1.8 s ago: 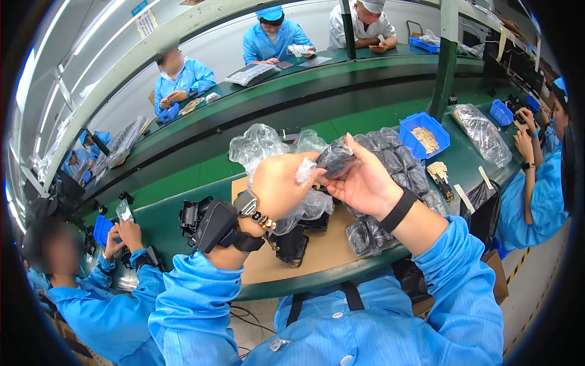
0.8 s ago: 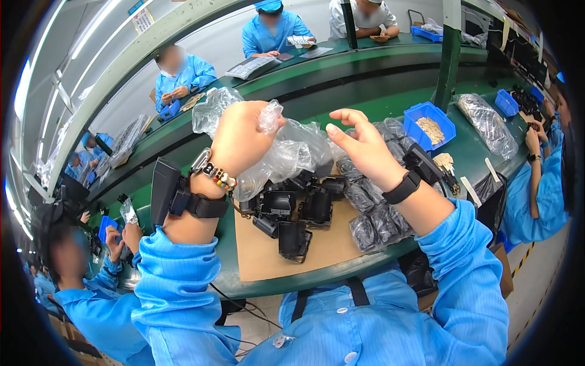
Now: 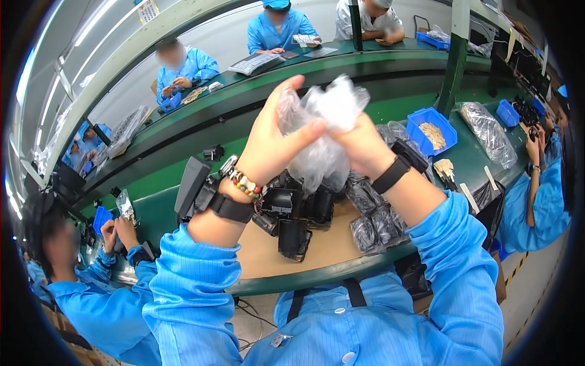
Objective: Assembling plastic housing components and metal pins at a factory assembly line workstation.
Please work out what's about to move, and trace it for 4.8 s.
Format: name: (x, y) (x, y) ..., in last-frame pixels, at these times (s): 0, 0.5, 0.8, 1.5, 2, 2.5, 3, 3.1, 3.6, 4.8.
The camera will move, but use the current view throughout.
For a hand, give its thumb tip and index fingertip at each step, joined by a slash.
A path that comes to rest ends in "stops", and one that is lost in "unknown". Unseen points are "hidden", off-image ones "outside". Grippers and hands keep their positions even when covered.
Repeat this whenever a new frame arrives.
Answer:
crumpled clear plastic bags: (322, 128) (319, 133) (316, 125) (361, 262) (396, 257) (406, 284) (448, 255) (467, 244) (483, 246) hidden
black trash bag: (487, 209) (487, 209) (487, 209) (487, 209) (487, 209) (487, 209) (487, 209) (487, 209) (487, 209) (469, 227)
left hand: (322, 127)/(302, 90) (325, 194)/(320, 166) (315, 191)/(301, 160) (375, 262)/(372, 233) (381, 226)/(412, 217) (393, 222)/(413, 232) (405, 247)/(411, 237) (377, 249)/(384, 227) (321, 255)/(325, 248) (344, 275)/(345, 269)
right hand: (323, 124)/(316, 104) (318, 129)/(316, 122) (320, 130)/(322, 123) (369, 288)/(386, 267) (386, 294)/(388, 263) (395, 282)/(405, 278) (439, 246)/(439, 249) (479, 228)/(473, 234) (505, 232)/(497, 237) (491, 233)/(479, 245)

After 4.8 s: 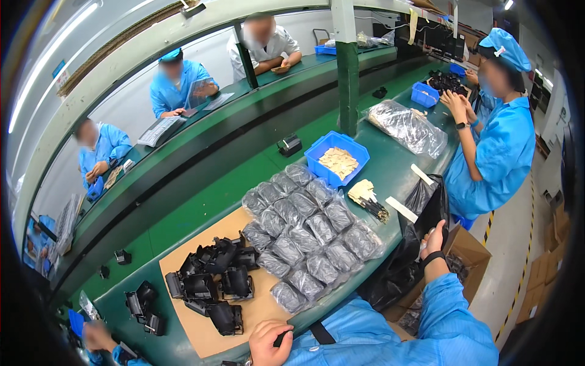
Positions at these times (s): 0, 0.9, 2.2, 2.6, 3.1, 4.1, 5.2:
black trash bag: (409, 242) (430, 217) (417, 239) (425, 239) (412, 243) (395, 262) (341, 288)
left hand: (290, 332)/(288, 328) (300, 338)/(298, 337) (296, 338)/(295, 336) (292, 335)/(294, 332) (288, 338)/(290, 333) (304, 340)/(304, 336) (241, 353)/(242, 349)
right hand: (445, 219)/(436, 235) (394, 228)/(396, 231) (401, 242)/(401, 242) (413, 267)/(437, 247) (381, 298)/(402, 271) (427, 217)/(422, 215) (376, 190)/(381, 191)

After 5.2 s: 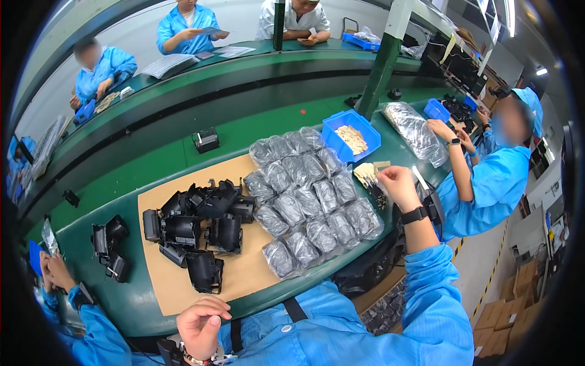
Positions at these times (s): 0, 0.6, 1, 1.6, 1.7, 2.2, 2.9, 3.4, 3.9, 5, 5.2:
black flex cable with paper tab: (379, 167) (281, 277) (276, 280) (234, 284) (226, 291) (248, 292) (240, 289) (248, 290) stops
black plastic housing: hidden hidden hidden hidden hidden (249, 298) (225, 275) (232, 277) stops
left hand: (219, 315)/(221, 311) (273, 284)/(277, 272) (272, 289)/(275, 280) (228, 296)/(227, 290) (224, 305)/(227, 301) (239, 309)/(234, 300) (204, 294)/(205, 269) (238, 304)/(209, 271) (239, 303)/(212, 270) unknown
right hand: (378, 177)/(381, 180) (283, 283)/(287, 271) (274, 288)/(272, 276) (352, 145)/(354, 135) (327, 184)/(328, 173) (259, 292)/(258, 292) (244, 296)/(240, 295) (247, 297)/(247, 300) stops

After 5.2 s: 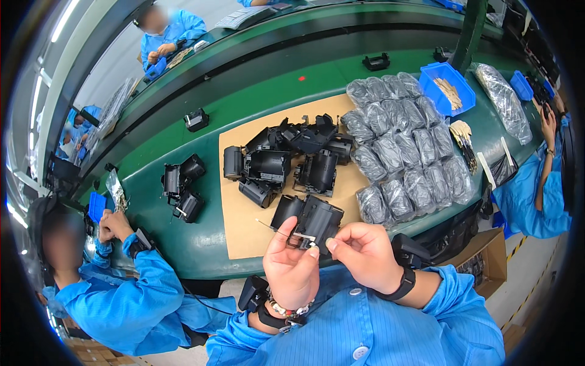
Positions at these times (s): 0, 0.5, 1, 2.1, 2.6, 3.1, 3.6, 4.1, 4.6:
black flex cable with paper tab: (333, 240) (328, 224) (322, 207) (328, 256) hidden hidden hidden hidden hidden
black plastic housing: (318, 224) (328, 231) (318, 227) (324, 244) (332, 225) (344, 231) (344, 238) (160, 208) (143, 201)
left hand: (317, 251)/(294, 216) (322, 255)/(306, 217) (320, 247)/(296, 218) (324, 260)/(305, 238) (312, 234)/(304, 215) (327, 251)/(313, 213) (328, 255)/(319, 231) (158, 230)/(150, 223) (152, 210)/(140, 211)
right hand: (328, 244)/(331, 251) (335, 226)/(341, 199) (346, 238)/(350, 224) (452, 103)/(451, 96) (373, 224)/(374, 185) (341, 246)/(339, 208) (338, 250)/(339, 223) (350, 268)/(345, 258) (355, 261)/(356, 260)

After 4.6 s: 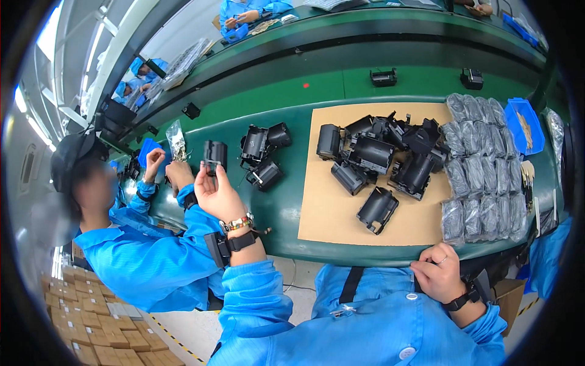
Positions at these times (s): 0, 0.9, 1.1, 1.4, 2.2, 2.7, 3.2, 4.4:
black plastic housing: (214, 156) (256, 144) (259, 140) (257, 140) (244, 144) (252, 145) stops
blue bin of paper scraps: (524, 126) (524, 126) (524, 126) (522, 130) (499, 124) (525, 116) (521, 127) (521, 127)
left hand: (221, 168)/(207, 166) (235, 163)/(226, 152) (249, 155)/(240, 144) (254, 154)/(245, 149) (237, 152)/(229, 146) (231, 151)/(225, 149) (231, 155)/(224, 151) (300, 202)/(301, 190)
right hand: (415, 269)/(417, 268) (535, 164)/(535, 163) (541, 138)/(540, 135) (538, 136)/(543, 134) (524, 137)/(525, 148) (542, 130)/(543, 137) (538, 149)/(539, 153) (541, 182)/(540, 186)

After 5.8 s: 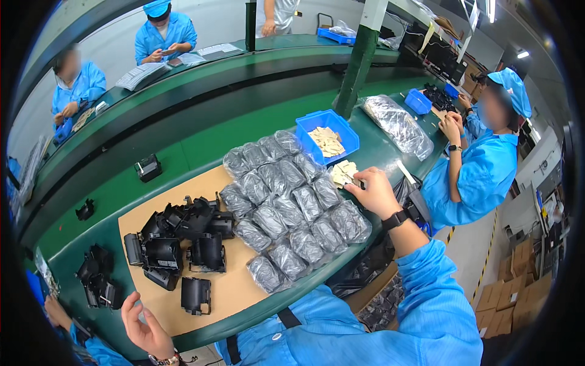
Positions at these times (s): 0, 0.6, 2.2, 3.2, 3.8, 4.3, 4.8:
small bunch of flex cables: hidden hidden hidden (366, 155) (281, 239) (287, 239) (287, 239)
left hand: (143, 313)/(138, 305) (144, 311)/(140, 303) (145, 308)/(141, 302) (141, 314)/(140, 309) (279, 289)/(276, 271) (278, 273)/(277, 260) (270, 283)/(277, 278)
right hand: (351, 187)/(358, 178) (357, 175)/(359, 177) (356, 182)/(357, 182) (374, 163)/(369, 162) (307, 251)/(304, 244) (315, 242)/(311, 232) (302, 286)/(296, 276)

